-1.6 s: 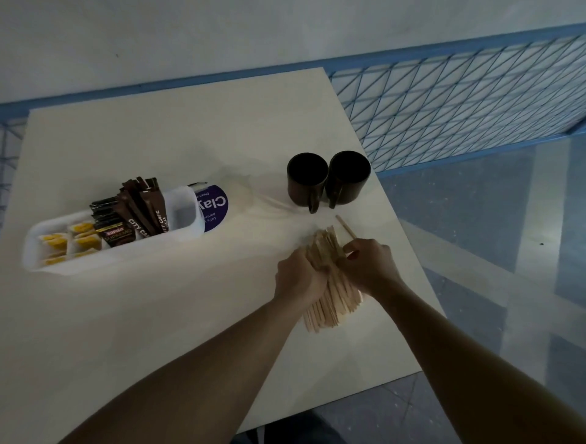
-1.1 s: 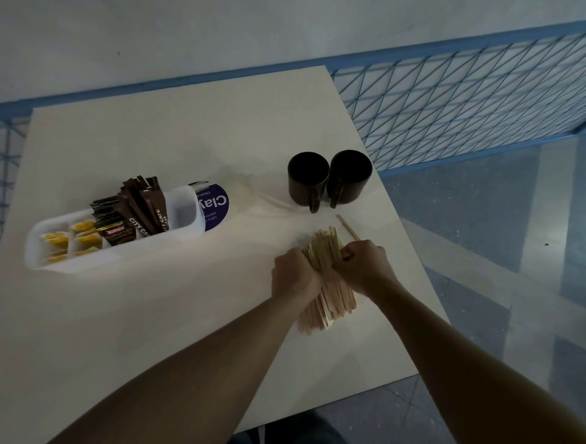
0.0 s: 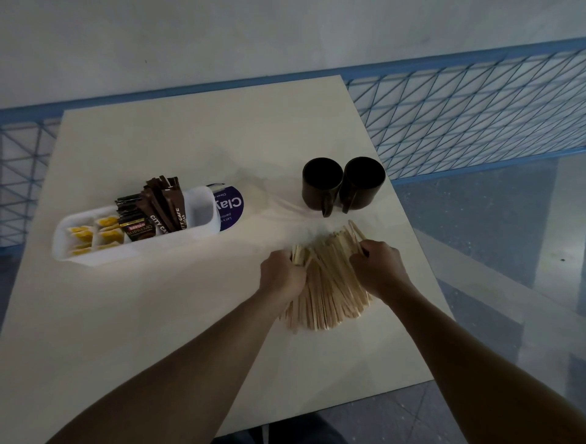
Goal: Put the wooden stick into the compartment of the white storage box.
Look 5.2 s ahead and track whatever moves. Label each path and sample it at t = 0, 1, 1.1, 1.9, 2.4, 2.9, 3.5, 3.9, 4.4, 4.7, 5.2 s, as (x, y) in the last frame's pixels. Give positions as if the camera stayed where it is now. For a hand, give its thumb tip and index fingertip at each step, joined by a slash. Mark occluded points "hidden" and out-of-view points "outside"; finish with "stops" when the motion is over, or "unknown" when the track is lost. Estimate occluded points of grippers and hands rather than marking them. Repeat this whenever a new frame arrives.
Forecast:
small bunch of wooden sticks: (295, 275) (244, 239) (228, 226) (157, 167) (167, 171) (188, 199) stops
small bunch of wooden sticks: (361, 252) (292, 222) (270, 208) (193, 157) (187, 167) (195, 197) stops
single wooden stir stick: (361, 234) (361, 234) (361, 234) (361, 234) (361, 234) (361, 234) (361, 234) (361, 234) (363, 240) (350, 249) hidden
left hand: (297, 267)/(305, 267) (255, 215)/(257, 224) (237, 197)/(239, 209) (159, 155)/(169, 150) (171, 167)/(175, 153) (169, 161)/(167, 144) (178, 160)/(182, 155) (257, 222)/(257, 222) (295, 280)/(287, 269) (323, 279)/(291, 264) (327, 281)/(293, 263)
right hand: (360, 256)/(356, 266) (291, 222)/(283, 231) (272, 210)/(263, 221) (200, 157)/(188, 160) (183, 180)/(183, 183) (200, 185)/(190, 173) (224, 188)/(219, 186) (292, 231)/(283, 228) (360, 251)/(370, 232) (343, 255)/(351, 241) (336, 264)/(337, 271)

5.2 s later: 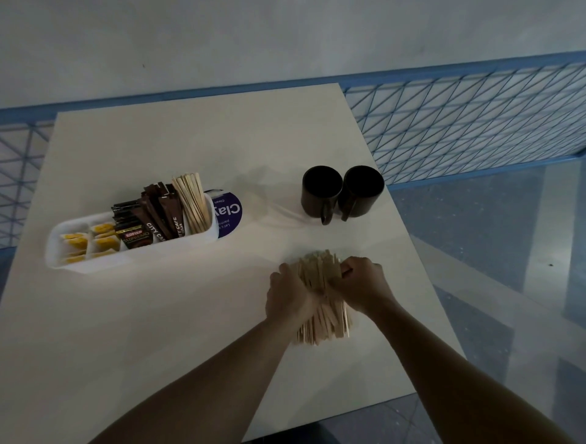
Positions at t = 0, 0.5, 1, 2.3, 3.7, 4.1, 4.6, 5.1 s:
pile of wooden stir sticks: (322, 298) (323, 298) (324, 297) (322, 298) (318, 315) stops
small bunch of wooden sticks: hidden hidden hidden hidden (251, 229) (163, 177) (163, 175) (174, 198)
small bunch of wooden sticks: hidden hidden hidden hidden (302, 234) (219, 179) (199, 180) (200, 190)
left hand: (327, 289)/(292, 271) (299, 280)/(299, 281) (298, 282)/(295, 282) (301, 283)/(299, 284) (257, 222)/(270, 219) (165, 179)/(177, 166) (169, 175)/(178, 167) (167, 163)/(168, 153)
right hand: (336, 272)/(337, 279) (340, 266)/(337, 277) (343, 266)/(331, 271) (335, 277)/(337, 281) (296, 224)/(281, 222) (215, 166)/(202, 166) (193, 173)/(185, 175) (197, 178)/(184, 189)

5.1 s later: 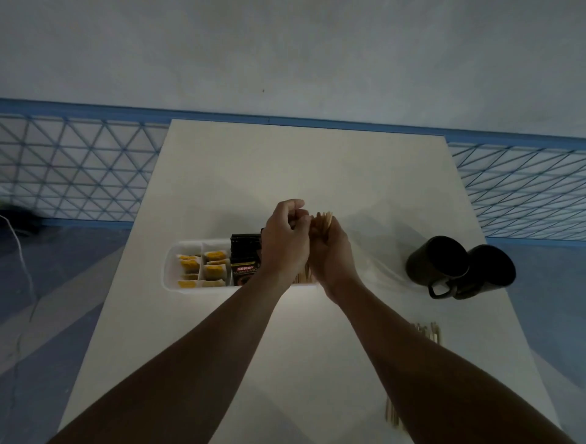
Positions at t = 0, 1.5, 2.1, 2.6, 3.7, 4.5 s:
pile of wooden stir sticks: (423, 337) (423, 337) (423, 337) (423, 337) (429, 389) (424, 388)
left hand: (305, 212)/(304, 199) (301, 223)/(303, 209) (307, 214)/(306, 197) (374, 279)/(372, 279) (428, 384)/(394, 348) (405, 367)/(399, 362)
right hand: (319, 226)/(302, 233) (317, 239)/(309, 217) (326, 241)/(326, 212) (382, 296)/(373, 283) (435, 373)/(439, 372) (437, 364)/(443, 381)

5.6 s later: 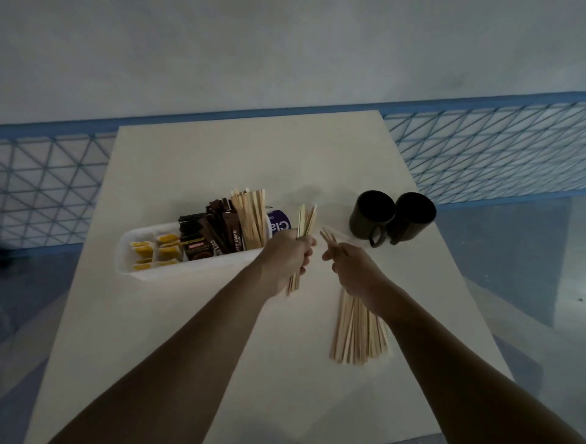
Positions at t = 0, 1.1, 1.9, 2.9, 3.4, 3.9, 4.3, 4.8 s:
small bunch of wooden sticks: (301, 247) (238, 202) (239, 212) hidden hidden hidden hidden hidden
small bunch of wooden sticks: (336, 249) (267, 196) (253, 211) hidden hidden hidden hidden hidden
left hand: (307, 239)/(316, 244) (245, 195)/(247, 194) (228, 177)/(227, 169) (247, 195)/(231, 180) (242, 191)/(245, 183) (249, 179)/(250, 178) (311, 239)/(310, 244) (354, 313)/(334, 295)
right hand: (331, 247)/(322, 256) (257, 196)/(246, 200) (232, 245)/(259, 175) (246, 221)/(252, 182) (265, 207)/(255, 180) (285, 218)/(282, 211) (348, 259)/(337, 252) (379, 300)/(383, 294)

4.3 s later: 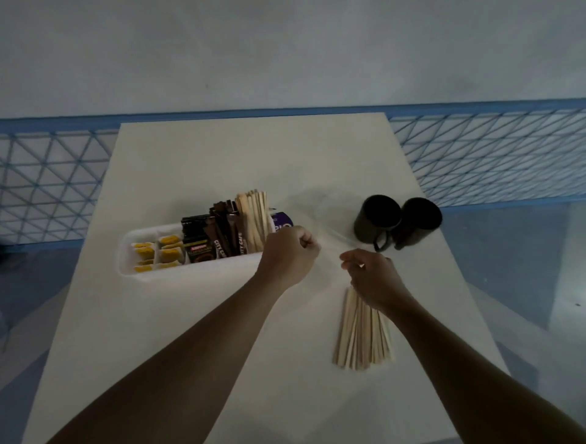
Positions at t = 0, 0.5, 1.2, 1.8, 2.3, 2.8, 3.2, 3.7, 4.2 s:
pile of wooden stir sticks: (363, 328) (370, 326) (367, 321) (363, 319) (360, 319) (347, 328) stops
small bunch of wooden sticks: hidden hidden hidden hidden (333, 301) (321, 292) (296, 249) (235, 186) (241, 201)
small bunch of wooden sticks: hidden hidden hidden hidden (381, 309) (374, 286) (334, 244) (280, 183) (274, 198)
left hand: (316, 244)/(315, 249) (357, 319)/(338, 299) (369, 319)/(345, 301) (353, 306)/(343, 301) (335, 307)/(337, 306) (327, 293)/(330, 297) (300, 236)/(312, 244) (239, 176)/(249, 178) (245, 201)/(253, 202)
right hand: (352, 264)/(341, 256) (383, 306)/(387, 299) (367, 305)/(378, 308) (369, 304)/(378, 313) (379, 306)/(379, 310) (370, 286)/(369, 287) (327, 244)/(316, 250) (276, 180)/(263, 182) (268, 198)/(256, 201)

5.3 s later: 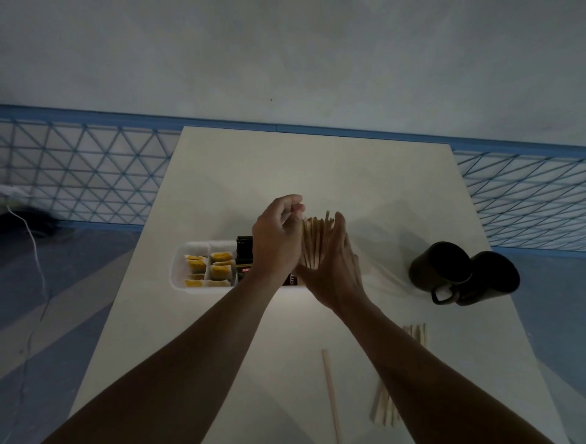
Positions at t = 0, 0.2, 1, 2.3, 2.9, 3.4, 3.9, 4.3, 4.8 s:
pile of wooden stir sticks: (388, 394) (388, 394) (388, 394) (388, 394) (388, 394) (412, 372) (403, 373) (395, 373) (401, 361)
single wooden stir stick: (331, 396) (331, 396) (331, 396) (339, 413) (358, 407) (359, 412) (361, 417) hidden hidden
left hand: (296, 209)/(300, 195) (298, 208)/(299, 195) (311, 216)/(309, 204) (338, 365)/(324, 357) (363, 360)/(355, 358) (400, 360)/(390, 343) (370, 373)/(361, 352) (345, 383)/(344, 375) (398, 369)/(373, 340)
right hand: (284, 265)/(334, 214) (293, 248)/(333, 211) (311, 251)/(322, 199) (398, 331)/(394, 320) (425, 369)/(434, 354) (417, 376)/(423, 359) (412, 366)/(431, 349) (405, 361)/(427, 347) (415, 373)/(423, 363)

